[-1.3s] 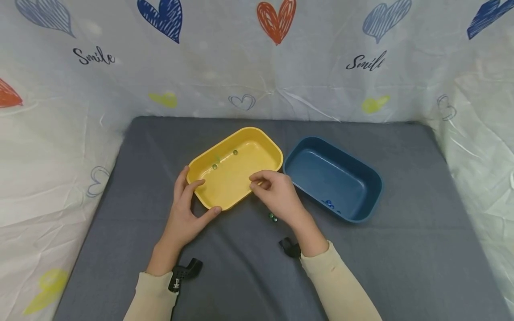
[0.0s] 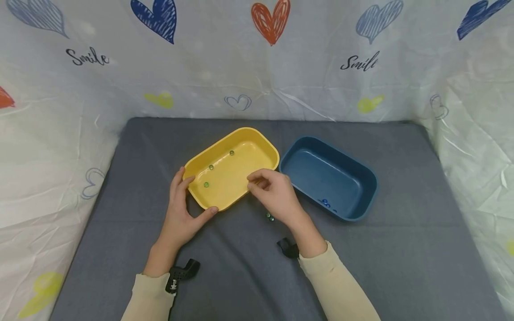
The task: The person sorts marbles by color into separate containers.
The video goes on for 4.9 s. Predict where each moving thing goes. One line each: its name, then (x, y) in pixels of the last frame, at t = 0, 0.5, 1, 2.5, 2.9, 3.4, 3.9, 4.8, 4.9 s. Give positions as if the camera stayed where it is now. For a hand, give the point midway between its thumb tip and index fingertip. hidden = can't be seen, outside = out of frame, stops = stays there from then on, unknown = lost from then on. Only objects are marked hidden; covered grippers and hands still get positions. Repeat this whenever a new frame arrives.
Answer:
right hand: (246, 183) (251, 184) (254, 190) (263, 198) (263, 198) (259, 203) stops

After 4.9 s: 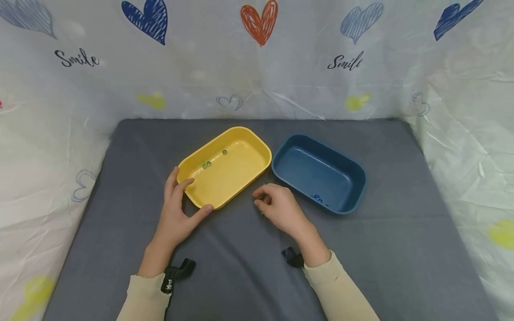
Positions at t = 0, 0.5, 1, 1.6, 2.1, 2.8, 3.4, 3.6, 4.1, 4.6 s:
green glass marble: hidden hidden hidden (240, 175) (240, 176) (224, 194) stops
right hand: (253, 200) (249, 194) (239, 177) (236, 178) (235, 179) (237, 179) (239, 178) (240, 177) (249, 183) (262, 194)

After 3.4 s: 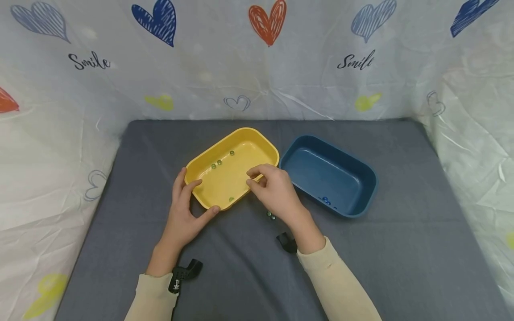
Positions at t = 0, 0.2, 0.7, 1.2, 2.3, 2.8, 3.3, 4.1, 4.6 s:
right hand: (246, 179) (247, 178) (256, 184) (269, 196) (266, 198) (265, 201) (266, 203) (267, 201) (266, 197)

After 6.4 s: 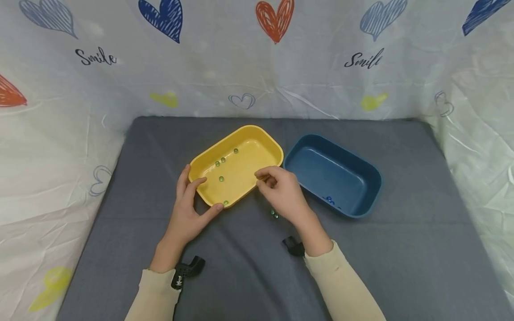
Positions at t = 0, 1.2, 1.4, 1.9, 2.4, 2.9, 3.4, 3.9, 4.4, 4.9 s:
right hand: (255, 179) (263, 187) (264, 189) (264, 192) stops

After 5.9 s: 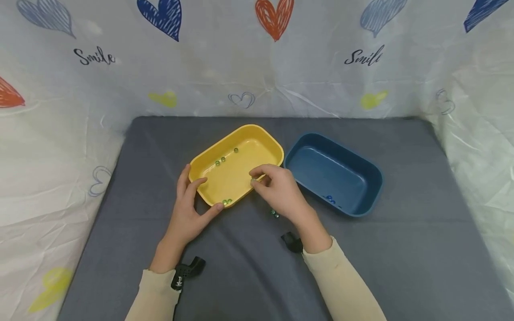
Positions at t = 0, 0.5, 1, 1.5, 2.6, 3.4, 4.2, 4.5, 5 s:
green glass marble: (253, 178) (214, 167) stops
right hand: (249, 179) (250, 181) (259, 181) (260, 181) (264, 191) (265, 189) (265, 194) stops

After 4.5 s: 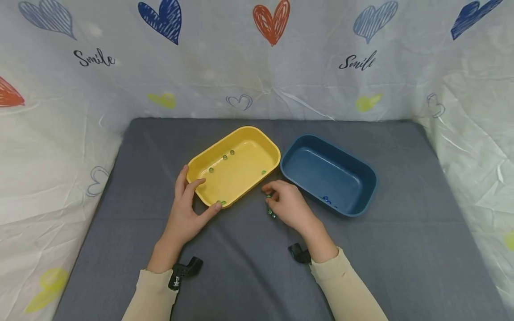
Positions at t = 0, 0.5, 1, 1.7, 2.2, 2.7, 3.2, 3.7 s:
green glass marble: (268, 195) (268, 196) (267, 196) (263, 197) (261, 194) (251, 184) (249, 181) (249, 180)
right hand: (263, 196) (262, 197) (261, 199) (258, 199) (257, 196) (248, 186) (246, 183) (245, 183)

